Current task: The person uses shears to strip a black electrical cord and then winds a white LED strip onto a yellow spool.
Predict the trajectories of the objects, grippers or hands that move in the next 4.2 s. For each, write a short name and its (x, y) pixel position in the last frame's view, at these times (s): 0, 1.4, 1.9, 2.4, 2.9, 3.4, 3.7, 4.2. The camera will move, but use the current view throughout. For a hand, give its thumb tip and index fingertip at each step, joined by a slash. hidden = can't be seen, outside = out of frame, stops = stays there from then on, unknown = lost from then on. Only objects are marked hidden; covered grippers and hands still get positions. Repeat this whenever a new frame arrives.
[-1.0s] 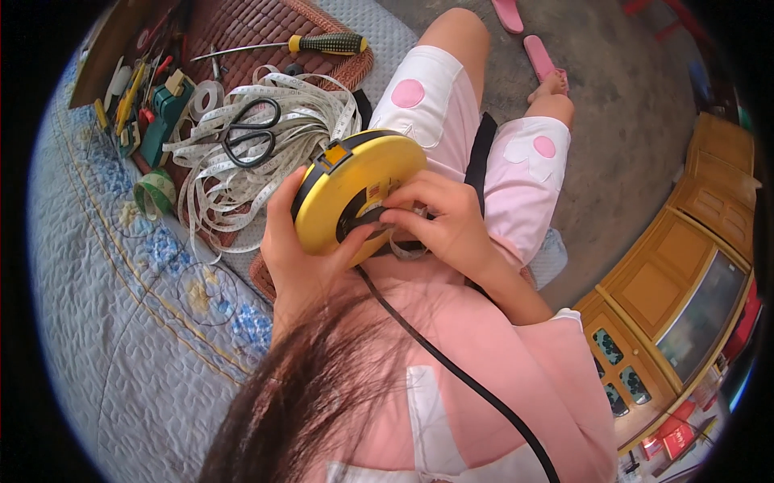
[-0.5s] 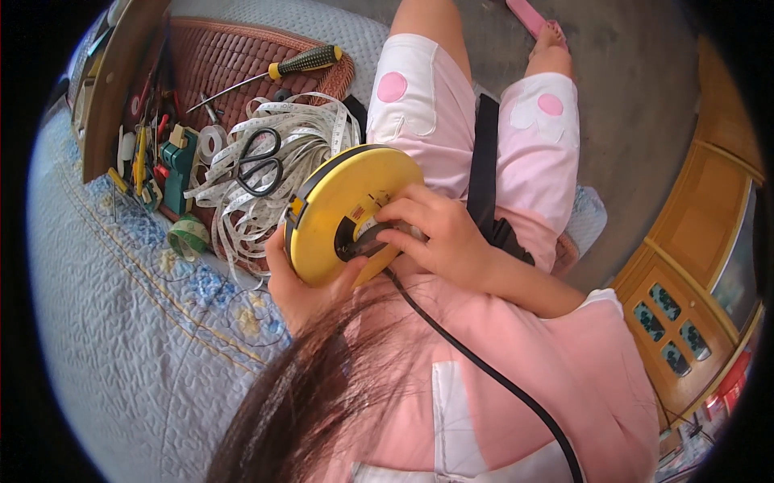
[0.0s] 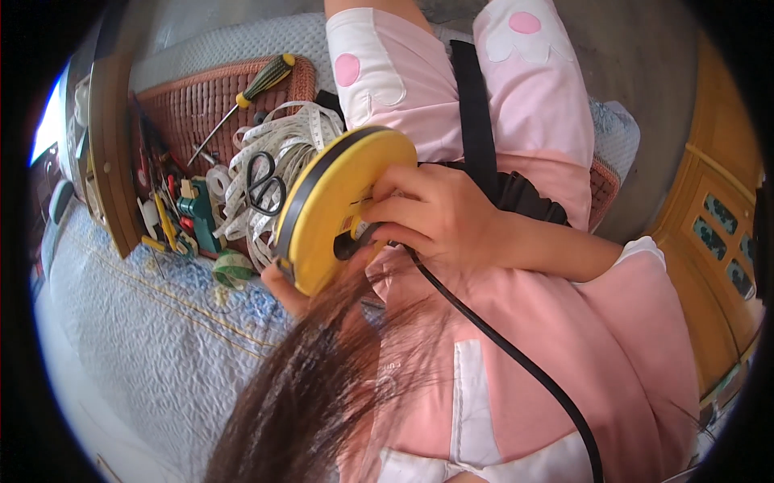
round yellow tape measure reel: (343, 210) (408, 142) (399, 141) (402, 131) (396, 141) (387, 136) (389, 147) (391, 138)
left hand: (365, 240)/(291, 234) (383, 139)/(350, 112) (403, 69)/(391, 63) (412, 77)/(396, 66) (258, 123)/(292, 89) (387, 79)/(334, 33) (348, 111)/(314, 92) (393, 180)/(364, 123)
right hand: (384, 234)/(373, 215) (413, 134)/(426, 112) (503, 86)/(504, 77) (480, 31)/(480, 31) (434, 122)/(443, 108) (439, 133)/(449, 122) (439, 133)/(451, 120) (441, 127)/(453, 120)

